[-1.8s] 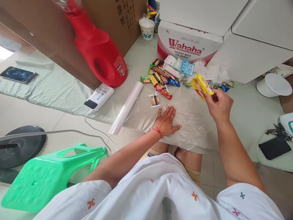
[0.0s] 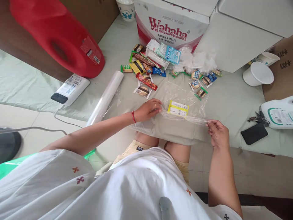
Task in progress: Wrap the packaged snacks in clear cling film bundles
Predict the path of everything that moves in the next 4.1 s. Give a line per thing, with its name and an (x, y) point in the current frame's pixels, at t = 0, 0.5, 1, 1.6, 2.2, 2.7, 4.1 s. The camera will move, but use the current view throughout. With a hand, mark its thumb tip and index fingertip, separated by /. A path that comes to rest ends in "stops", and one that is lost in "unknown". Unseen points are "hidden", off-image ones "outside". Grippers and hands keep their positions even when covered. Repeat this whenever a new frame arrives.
yellow snack packet: (178, 109) (178, 109) (182, 109) (176, 107) (183, 108) (181, 110) (181, 118)
clear cling film sheet: (184, 108) (188, 104) (189, 109) (177, 109) (184, 113) (185, 118) (182, 117)
left hand: (163, 110)/(161, 113) (167, 88)/(166, 85) (175, 107)/(178, 109) unknown
right hand: (208, 121)/(208, 122) (214, 101)/(213, 99) (190, 95)/(191, 95) (177, 117)/(174, 115) (185, 126)/(180, 119) (189, 123)/(192, 125) (186, 106)/(187, 112)

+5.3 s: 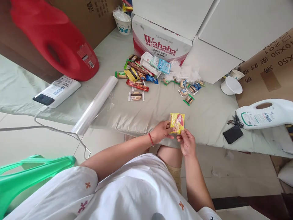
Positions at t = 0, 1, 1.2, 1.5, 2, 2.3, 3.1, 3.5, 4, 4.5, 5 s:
yellow snack packet: (177, 123) (220, 94) stops
clear cling film sheet: hidden (180, 72) (174, 69) (176, 95) (164, 118) (161, 117) (158, 122) (164, 126) (166, 128) (175, 131) (167, 131)
left hand: (180, 131)/(177, 127) (132, 113)/(132, 116) (131, 113)/(131, 117) (137, 111)/(138, 116) (160, 119)/(156, 120) (159, 116)/(156, 119) (158, 123)/(155, 123) (155, 125)/(153, 123) (165, 119)/(158, 119) (162, 121)/(157, 124) (157, 115)/(153, 124)
right hand: (180, 130)/(180, 130) (182, 72)/(183, 68) (177, 63)/(177, 64) (177, 91)/(177, 98) (169, 118)/(170, 120) (167, 125)/(169, 119) (161, 127)/(163, 125) (176, 119)/(177, 123) (168, 132)/(170, 128) (176, 128)/(175, 129) (179, 128)/(179, 129)

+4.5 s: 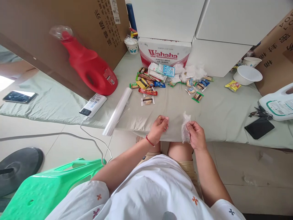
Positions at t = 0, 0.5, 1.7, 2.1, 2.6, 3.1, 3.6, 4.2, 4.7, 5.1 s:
clear cling film sheet: (185, 127) (177, 126) (169, 126) (174, 129) (176, 128) (176, 127) (170, 115) (165, 118) (161, 119) (168, 118)
left hand: (171, 118)/(167, 122) (167, 113)/(164, 123) (163, 114)/(164, 123) (176, 127)/(171, 121) (163, 113)/(161, 120) (161, 115)/(158, 120) (156, 109)/(155, 116) (146, 111)/(146, 118) (144, 111)/(144, 106) (167, 114)/(171, 110)
right hand: (186, 124)/(186, 126) (189, 123)/(190, 125) (179, 123)/(181, 125) (184, 121)/(185, 124) (194, 123)/(196, 125) (194, 113)/(196, 115) (188, 112)/(186, 116) (190, 107)/(193, 111) (180, 110)/(184, 113) (183, 105)/(184, 111)

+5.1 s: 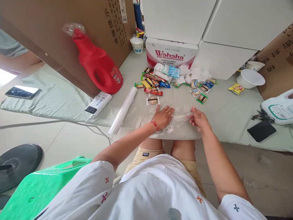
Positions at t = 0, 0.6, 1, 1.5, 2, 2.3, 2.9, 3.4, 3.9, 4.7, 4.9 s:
clear cling film sheet: (175, 118) (174, 119) (178, 120) (181, 120) (176, 118) stops
long white snack packet: (163, 76) (163, 76) (163, 76) (163, 76) (163, 76) (163, 76) (171, 78) (180, 96) (183, 97) (178, 121) (178, 121)
light blue snack packet: (174, 72) (174, 72) (174, 72) (174, 72) (174, 72) (174, 72) (176, 74) (190, 80) stops
pale green snack packet: (166, 70) (166, 70) (166, 70) (166, 70) (166, 70) (166, 70) (172, 74) (184, 82) (181, 87) stops
left hand: (173, 114)/(175, 110) (172, 114)/(171, 108) (171, 113)/(172, 108) (170, 114)/(170, 107) (169, 112)/(169, 105) (169, 114)/(168, 106) (168, 113)/(168, 106) (168, 114)/(168, 106) (168, 113)/(168, 105) (166, 112)/(168, 105) unknown
right hand: (189, 105)/(189, 112) (172, 124)/(174, 126) (199, 121)/(201, 124) (207, 127)/(208, 129) (182, 145)/(176, 136) (183, 109)/(181, 108) (179, 80)/(179, 78) (190, 86)/(191, 84) (186, 99)/(187, 98) (186, 111)/(185, 113) (182, 104)/(180, 106)

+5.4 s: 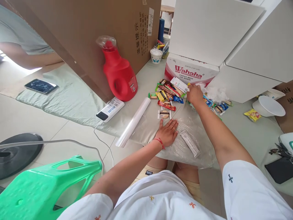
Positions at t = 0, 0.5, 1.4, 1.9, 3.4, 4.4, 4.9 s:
clear cling film sheet: (189, 141) (189, 141) (189, 141) (189, 141) (186, 149) (187, 149) (190, 149)
long red snack packet: hidden hidden (197, 134) (193, 138) (190, 137) stops
left hand: (178, 131)/(179, 123) (178, 132)/(180, 123) (178, 132)/(179, 123) (177, 129)/(178, 121) (165, 146)/(176, 140) (158, 153)/(176, 140) (172, 140)/(174, 141)

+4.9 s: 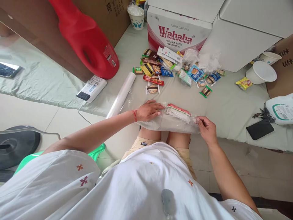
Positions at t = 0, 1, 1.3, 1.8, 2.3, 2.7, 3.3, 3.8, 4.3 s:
clear cling film sheet: (176, 119) (177, 116) (174, 115) (173, 114) (185, 116) (185, 116) (178, 112) (184, 114) (181, 112)
long white snack packet: (178, 115) (178, 115) (170, 112) (169, 113) (177, 116) (183, 118) hidden hidden hidden
long red snack packet: (179, 109) (179, 109) (173, 107) (171, 108) (178, 109) (184, 112) (176, 108) (185, 113) (179, 108)
left hand: (160, 114)/(164, 115) (162, 106)/(162, 107) (159, 104)/(157, 101) (160, 105)/(158, 104) (175, 110)/(178, 111) (175, 114)/(178, 113) (178, 114)/(178, 115) (177, 117)/(182, 111) (179, 119)/(182, 112)
right hand: (197, 119)/(195, 120) (195, 115)/(193, 110) (173, 115)/(174, 106) (174, 117)/(172, 109) (176, 116)/(172, 111) (192, 114)/(198, 112) (182, 109)/(180, 111) (174, 122)/(178, 109) (184, 120)/(181, 113)

